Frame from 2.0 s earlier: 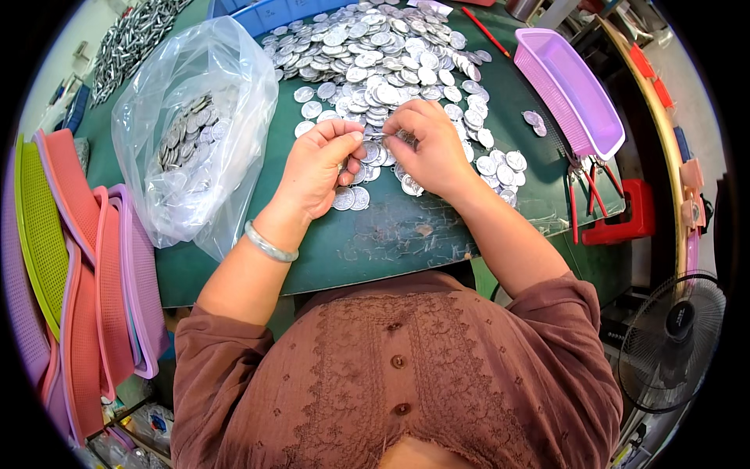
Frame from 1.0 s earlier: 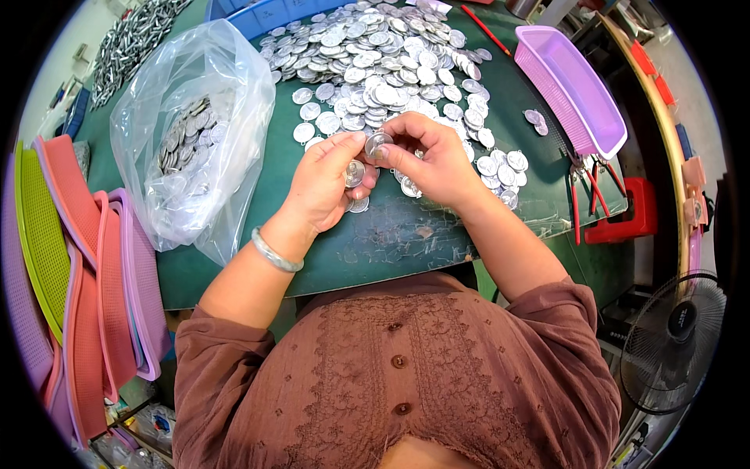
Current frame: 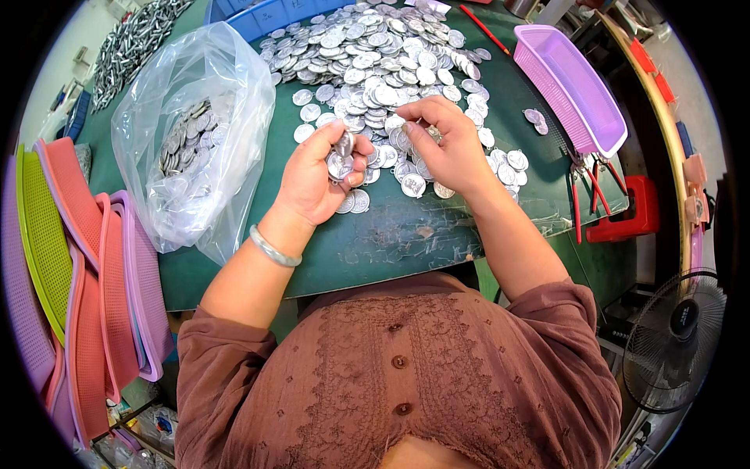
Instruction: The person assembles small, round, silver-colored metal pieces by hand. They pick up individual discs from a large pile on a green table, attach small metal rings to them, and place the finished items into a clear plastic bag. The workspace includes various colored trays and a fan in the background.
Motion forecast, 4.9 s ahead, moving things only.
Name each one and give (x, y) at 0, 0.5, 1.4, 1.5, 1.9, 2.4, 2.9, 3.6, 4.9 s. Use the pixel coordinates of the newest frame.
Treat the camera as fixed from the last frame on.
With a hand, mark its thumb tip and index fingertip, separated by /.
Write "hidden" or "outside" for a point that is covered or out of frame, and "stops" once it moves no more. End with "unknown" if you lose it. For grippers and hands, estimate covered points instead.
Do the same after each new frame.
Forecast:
silver disc: hidden (408, 140) (376, 140) (375, 138) (380, 137) (365, 143) (347, 139) hidden hidden
silver disc: hidden hidden hidden hidden hidden hidden (396, 94) (371, 133) (360, 132)
left hand: (339, 126)/(352, 133) (348, 136)/(360, 130) (365, 143)/(370, 152) (367, 142)/(370, 148) (371, 147)/(374, 138) (364, 141)/(365, 146) (347, 140)/(355, 126) (357, 134)/(362, 136) (353, 140)/(364, 115)
right hand: (408, 132)/(403, 116) (409, 147)/(414, 129) (391, 155)/(393, 138) (397, 150)/(398, 130) (398, 148)/(400, 139) (397, 144)/(398, 135) (392, 98)/(394, 84) (386, 117)/(378, 104) (381, 148)/(377, 140)

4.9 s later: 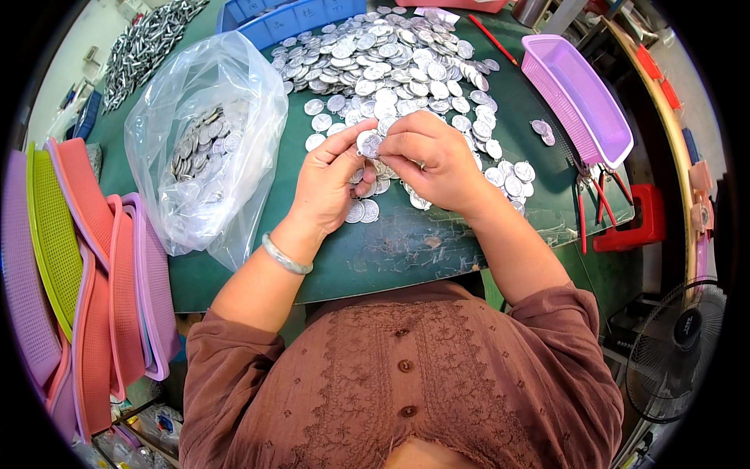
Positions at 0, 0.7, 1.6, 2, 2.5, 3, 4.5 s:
stack of silver discs: (356, 176) (339, 175) (349, 178) (357, 181) (357, 181) (356, 181) (340, 179)
silver disc: (370, 143) (350, 151) hidden hidden hidden hidden hidden
silver disc: hidden hidden (372, 139) (383, 142) (381, 142) (378, 145) (350, 147)
left hand: (363, 150)/(374, 126) (347, 141)/(352, 132) (362, 143)/(359, 140) (365, 148)/(370, 147) (358, 142)/(375, 148) (358, 139)/(376, 145) (340, 129)/(352, 143)
right hand: (391, 160)/(387, 152) (403, 135)/(406, 120) (396, 137)/(394, 126) (400, 137)/(392, 140) (398, 140)/(395, 137) stops

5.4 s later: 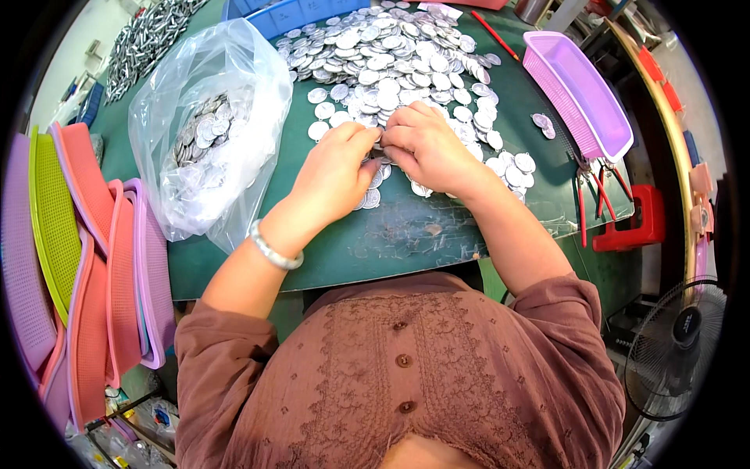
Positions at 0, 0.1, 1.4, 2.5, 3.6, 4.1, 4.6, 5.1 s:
silver disc: hidden hidden (359, 129) (385, 138) (378, 134) (334, 150) (343, 159) (345, 161)
left hand: (372, 157)/(377, 140) (370, 152)/(376, 135) (347, 130)/(361, 128) (370, 143)/(375, 140) (364, 139)/(367, 122) (337, 125)/(343, 123) (355, 134)/(359, 131) (357, 133)/(364, 133)
right hand: (394, 153)/(387, 146) (394, 148)/(387, 142) (393, 154)/(391, 148) (397, 130)/(390, 128) (394, 142)/(391, 133) (394, 122)/(398, 98) (390, 120)/(393, 108) (393, 119)/(391, 109)

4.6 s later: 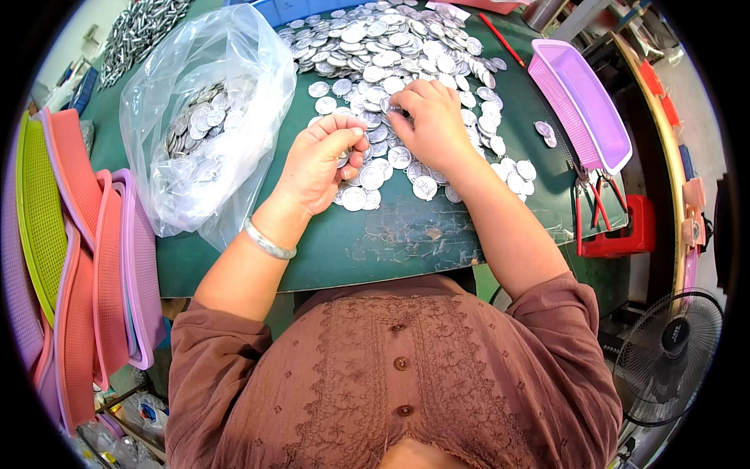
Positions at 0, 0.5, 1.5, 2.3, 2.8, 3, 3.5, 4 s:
small heap of silver discs: (514, 177) (514, 177) (514, 177) (514, 177) (514, 184) (522, 190) (532, 197) (532, 197)
silver disc: (396, 110) (390, 115) (376, 128) (525, 182) hidden hidden hidden hidden
right hand: (393, 119)/(396, 107) (397, 117)/(395, 108) (393, 138)/(389, 113) (538, 182)/(530, 172) (499, 196)/(503, 180) (509, 204)/(514, 188) (470, 189)/(475, 171) (465, 182)/(466, 168)

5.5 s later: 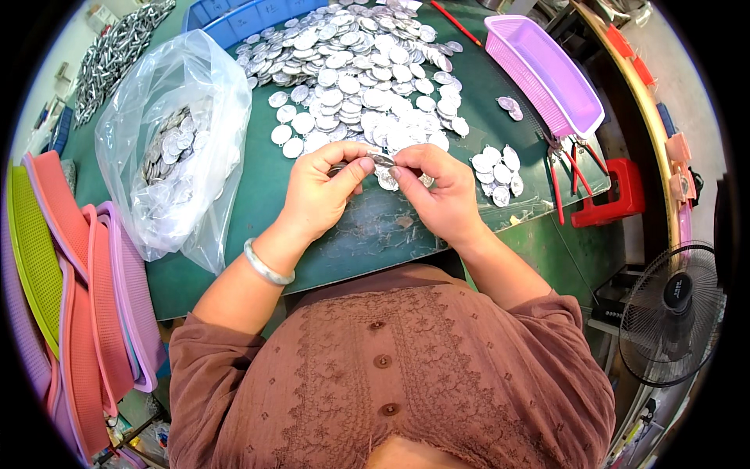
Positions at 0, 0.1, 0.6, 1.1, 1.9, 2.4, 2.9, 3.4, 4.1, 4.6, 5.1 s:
silver disc: (381, 159) (379, 159) (369, 160) (361, 160) (356, 162) hidden hidden hidden hidden hidden hidden
silver disc: hidden hidden (391, 179) (395, 180) (393, 164) (381, 168) (376, 153) (373, 158) (500, 158) hidden hidden
left hand: (370, 162)/(374, 158) (366, 157)/(373, 161) (353, 154)/(361, 162) (346, 151)/(358, 155) (350, 157)/(361, 145) (362, 158)/(366, 161) (360, 158)/(362, 157) (359, 156)/(371, 154) (220, 100)/(222, 82) (155, 112)/(157, 98) (461, 263)/(471, 264)
right hand: (398, 172)/(399, 162) (395, 172)/(393, 165) (413, 169)/(409, 160) (406, 181)/(401, 167) (411, 166)/(413, 166) (395, 174)/(398, 173) (398, 163)/(394, 156) (391, 166)/(390, 159) (495, 167)/(498, 149) (473, 200)/(477, 155) (471, 193)/(474, 164)

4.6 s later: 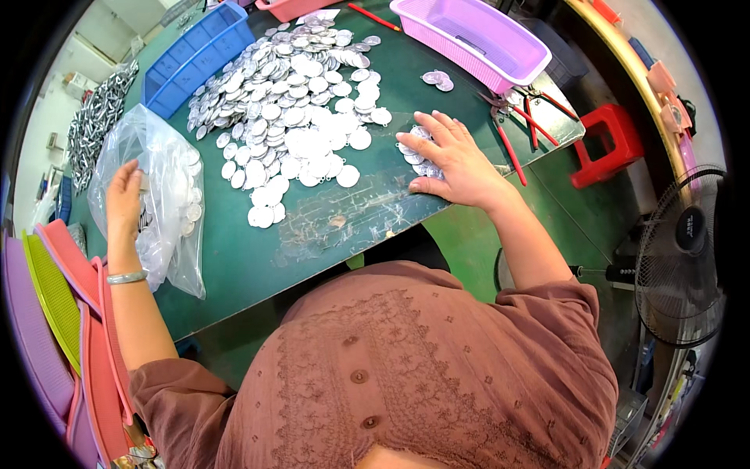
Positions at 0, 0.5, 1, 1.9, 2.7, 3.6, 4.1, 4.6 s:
small heap of silver discs: (425, 155) (422, 157) (417, 211) (410, 250) (201, 53) hidden hidden hidden
left hand: (133, 172)/(133, 160) (418, 251)/(435, 251) (417, 209)/(443, 205) (419, 226)/(440, 236) (187, 46)/(203, 39) (171, 18)/(172, 23) (264, 114)/(268, 108) (259, 148)/(264, 141)
right hand: (416, 185)/(406, 139) (411, 178)/(407, 149) (414, 219)/(412, 197) (420, 272)/(418, 260) (408, 179)/(404, 167) (408, 177)/(405, 165) (309, 64)/(309, 54) (297, 78)/(298, 68)

